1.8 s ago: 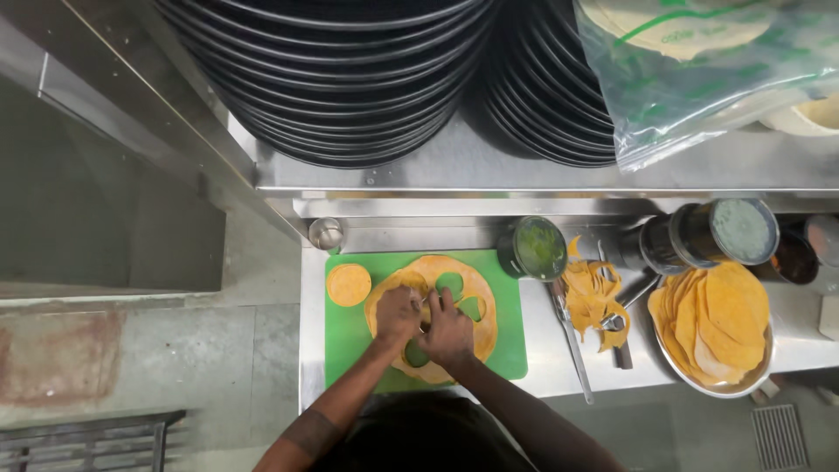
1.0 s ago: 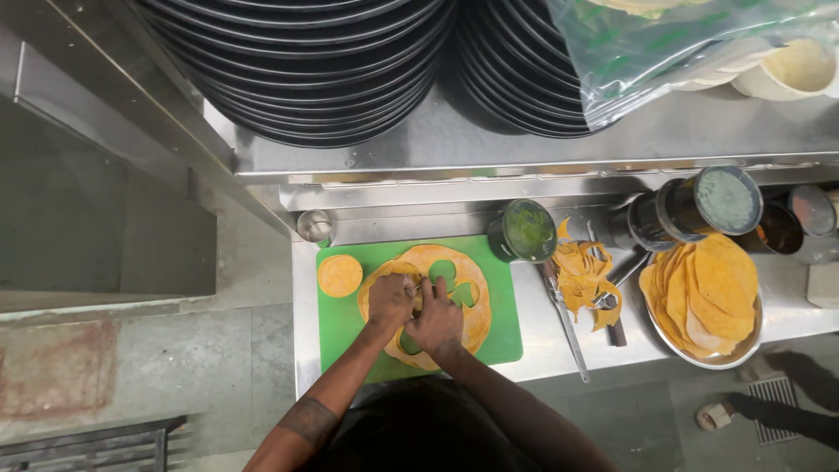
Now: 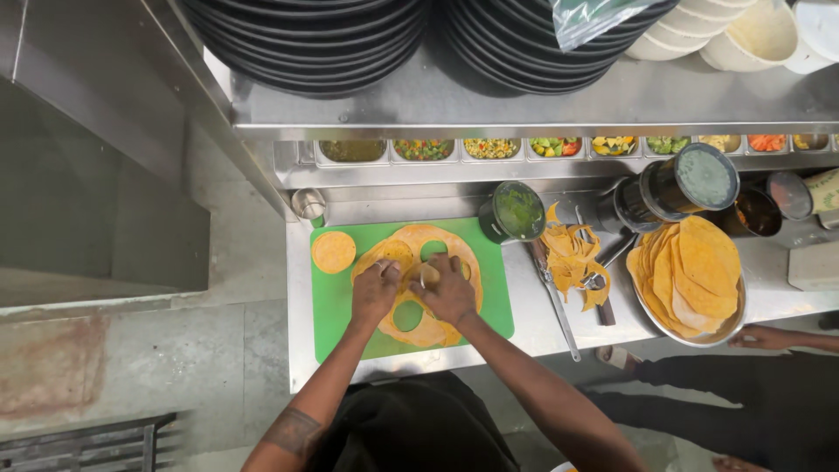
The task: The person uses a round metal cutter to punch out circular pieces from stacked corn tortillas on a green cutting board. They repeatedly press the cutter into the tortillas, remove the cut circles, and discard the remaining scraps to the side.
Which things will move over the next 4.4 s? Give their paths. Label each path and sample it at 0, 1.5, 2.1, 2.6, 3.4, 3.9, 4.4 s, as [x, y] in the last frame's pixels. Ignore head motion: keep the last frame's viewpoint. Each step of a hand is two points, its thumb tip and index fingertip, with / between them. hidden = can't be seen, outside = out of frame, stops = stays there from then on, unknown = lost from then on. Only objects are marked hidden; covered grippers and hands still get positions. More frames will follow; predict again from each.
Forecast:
round metal ring cutter: [425, 278] [508, 281] [435, 287] [492, 276] [505, 270] stops
small bunch of tortilla rounds: hidden [457, 284] [406, 296] [399, 291] [380, 311] [384, 310] [389, 305]
left hand: [397, 268]/[396, 266] [410, 275]/[444, 280] [398, 274]/[417, 279] [392, 282]/[395, 277] [374, 304]/[373, 297] [374, 293]/[383, 297] [386, 297]/[386, 289]
right hand: [411, 289]/[434, 262] [447, 304]/[455, 258] [448, 289]/[448, 288] [511, 284]/[513, 287] [414, 297]/[429, 260] [438, 277]/[446, 274] [432, 289]/[434, 270]

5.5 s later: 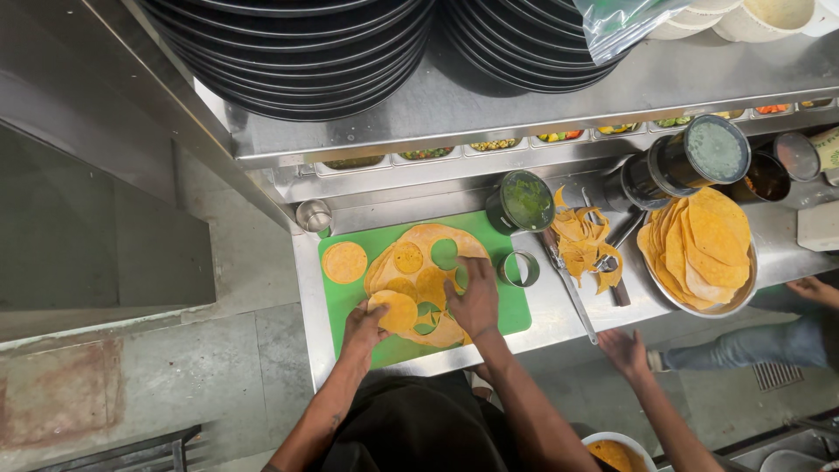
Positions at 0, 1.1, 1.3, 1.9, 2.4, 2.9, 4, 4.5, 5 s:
small bunch of tortilla rounds: [392, 311] [395, 317] [376, 323] [362, 337] hidden hidden [367, 331] stops
large lacy tortilla scrap: hidden hidden hidden hidden [422, 280] [429, 304] [557, 252] [659, 212] [721, 207]
left hand: [385, 304]/[387, 298] [384, 310]/[378, 302] [366, 318]/[361, 311] [360, 328]/[353, 315] [375, 318]/[358, 299] [387, 310]/[356, 292] [426, 319]/[425, 296] [426, 320]/[425, 305] [425, 324]/[422, 306]
right hand: [451, 283]/[464, 259] [465, 271]/[466, 262] [458, 262]/[455, 251] [482, 274]/[502, 257] [395, 284]/[374, 259] [440, 306]/[439, 295] [612, 235]/[627, 229] [777, 175]/[792, 166] outside

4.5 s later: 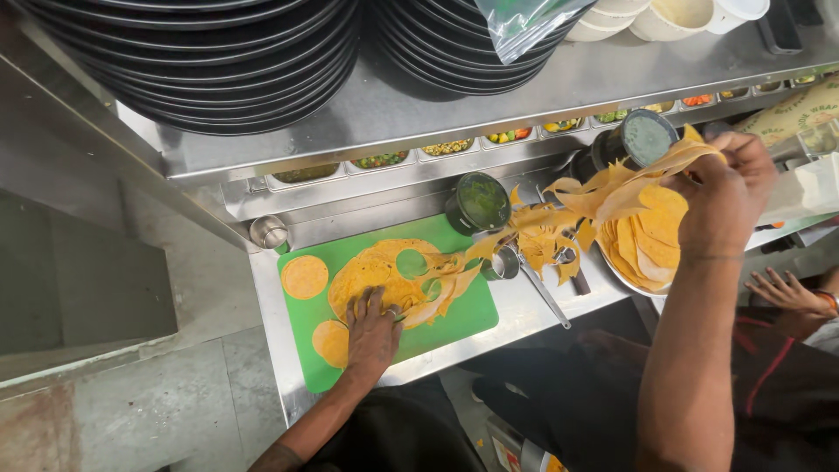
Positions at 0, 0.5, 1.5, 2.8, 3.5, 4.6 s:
large lacy tortilla scrap: [603, 199] [663, 191] [547, 230] [547, 230] [547, 230] hidden
thin tortilla scrap strip: hidden hidden hidden [390, 325] [394, 335] [502, 250]
left hand: [398, 326]/[395, 311] [397, 331]/[393, 313] [395, 341]/[392, 311] [348, 342]/[341, 319] [354, 319]/[328, 302] [436, 311]/[420, 286]
right hand: [700, 156]/[711, 147] outside/[826, 107] [449, 283]/[461, 250] [390, 336]/[388, 327] [403, 322]/[403, 322] [533, 205]/[521, 208]

